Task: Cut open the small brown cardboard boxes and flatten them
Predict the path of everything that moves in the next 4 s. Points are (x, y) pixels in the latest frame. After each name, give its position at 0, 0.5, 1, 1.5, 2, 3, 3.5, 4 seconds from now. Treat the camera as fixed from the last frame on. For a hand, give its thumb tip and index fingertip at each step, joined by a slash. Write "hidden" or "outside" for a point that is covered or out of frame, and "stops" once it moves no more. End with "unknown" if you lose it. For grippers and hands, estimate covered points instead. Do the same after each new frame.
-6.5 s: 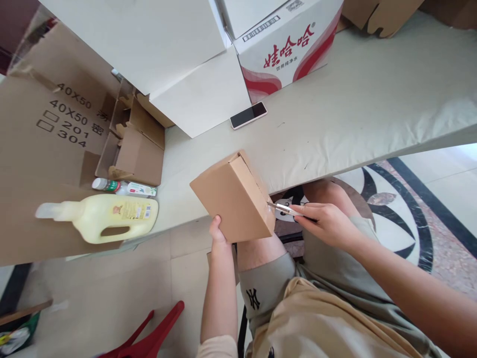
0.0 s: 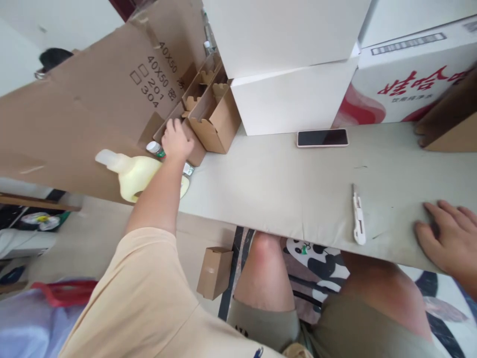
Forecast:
small brown cardboard box: (185, 142) (204, 156) (258, 198) hidden (457, 310) outside (406, 281) (442, 305)
white utility knife: (359, 216) (359, 216) (359, 216) (359, 216) (359, 216) (359, 216) (397, 226) (373, 201)
right hand: (417, 218)/(422, 194) (426, 217)/(426, 200) (429, 217)/(426, 200) (441, 233)/(429, 208) (385, 224)/(397, 199) (341, 257)/(332, 225) (405, 242)/(405, 233) (407, 223)/(380, 201)

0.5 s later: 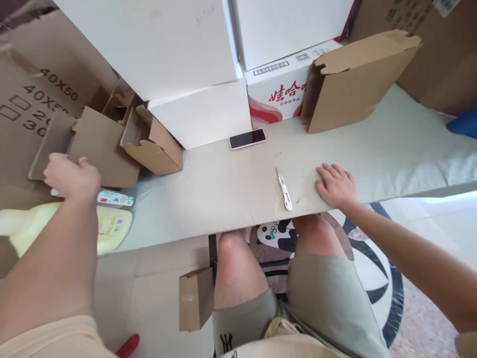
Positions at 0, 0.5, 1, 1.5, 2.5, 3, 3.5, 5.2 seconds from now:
small brown cardboard box: (123, 188) (162, 208) (309, 286) (271, 229) (273, 216) (254, 225) (265, 230) (257, 236)
white utility knife: (285, 190) (285, 190) (285, 190) (285, 190) (285, 190) (305, 192) (274, 180) (321, 183)
right hand: (318, 180)/(317, 169) (319, 180)/(317, 169) (320, 187)/(313, 174) (287, 194)/(289, 175) (263, 229)/(253, 208) (309, 201)/(310, 195) (290, 189)/(278, 179) (268, 221)/(273, 197)

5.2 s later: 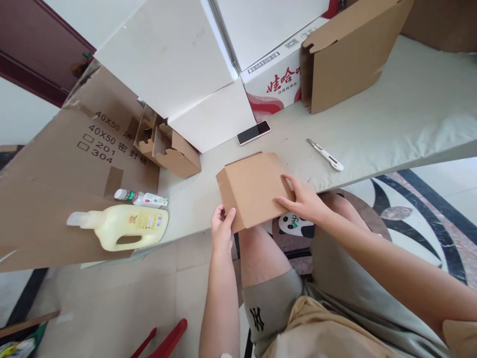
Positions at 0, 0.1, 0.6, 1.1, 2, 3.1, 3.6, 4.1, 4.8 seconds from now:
small brown cardboard box: (253, 190) (253, 190) (259, 193) (279, 191) (268, 208) (263, 201) (275, 204) (282, 250) (279, 264)
left hand: (232, 207)/(228, 205) (230, 209)/(224, 208) (225, 210)/(226, 211) (246, 216)/(242, 223) (229, 214)/(243, 212) (223, 214)/(234, 208) (235, 217)/(239, 211) (233, 222)/(248, 222) (234, 231)/(247, 229)
right hand: (278, 197)/(281, 176) (284, 198)/(286, 177) (280, 221)/(278, 204) unknown

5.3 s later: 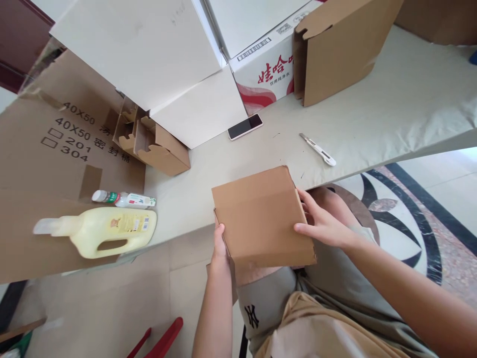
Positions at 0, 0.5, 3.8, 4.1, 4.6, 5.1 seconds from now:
small brown cardboard box: (262, 221) (280, 219) (294, 223) (290, 222) (285, 205) (292, 214)
left hand: (223, 224)/(229, 218) (258, 243)/(213, 214) (239, 243)/(224, 224) (226, 226)/(229, 215) (226, 223)/(227, 205) (261, 251)/(242, 209)
right hand: (293, 225)/(288, 187) (318, 235)/(305, 221) (325, 234)/(333, 226) (327, 214)/(330, 213) (331, 210)/(328, 212) (328, 213)/(315, 215)

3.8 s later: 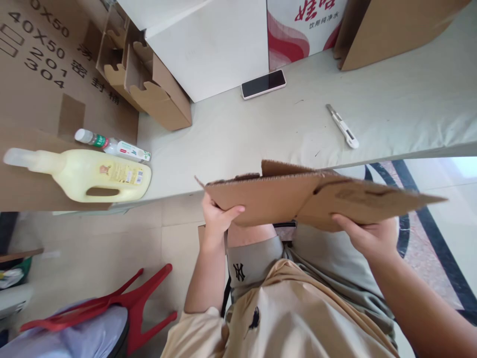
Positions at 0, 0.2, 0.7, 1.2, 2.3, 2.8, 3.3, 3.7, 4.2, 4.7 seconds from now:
small brown cardboard box: (302, 197) (298, 195) (295, 178) (302, 188) (286, 176) (312, 179) (267, 146) (272, 151) (274, 149) (269, 149)
left hand: (242, 207)/(226, 187) (230, 189)/(231, 179) (231, 185)/(233, 167) (264, 218)/(250, 174) (235, 185)/(235, 181) (226, 189)/(239, 179) (240, 161)/(234, 167) (250, 147)/(247, 136) (249, 141)/(242, 129) (232, 138)/(224, 137)
right hand: (329, 212)/(338, 206) (338, 194)/(339, 193) (340, 191)/(333, 193) (339, 192)/(323, 193) (323, 206)/(320, 202) (383, 197)/(361, 205) (287, 152)/(284, 134) (279, 156)/(279, 139) (287, 127)/(294, 109) (290, 128)/(294, 114)

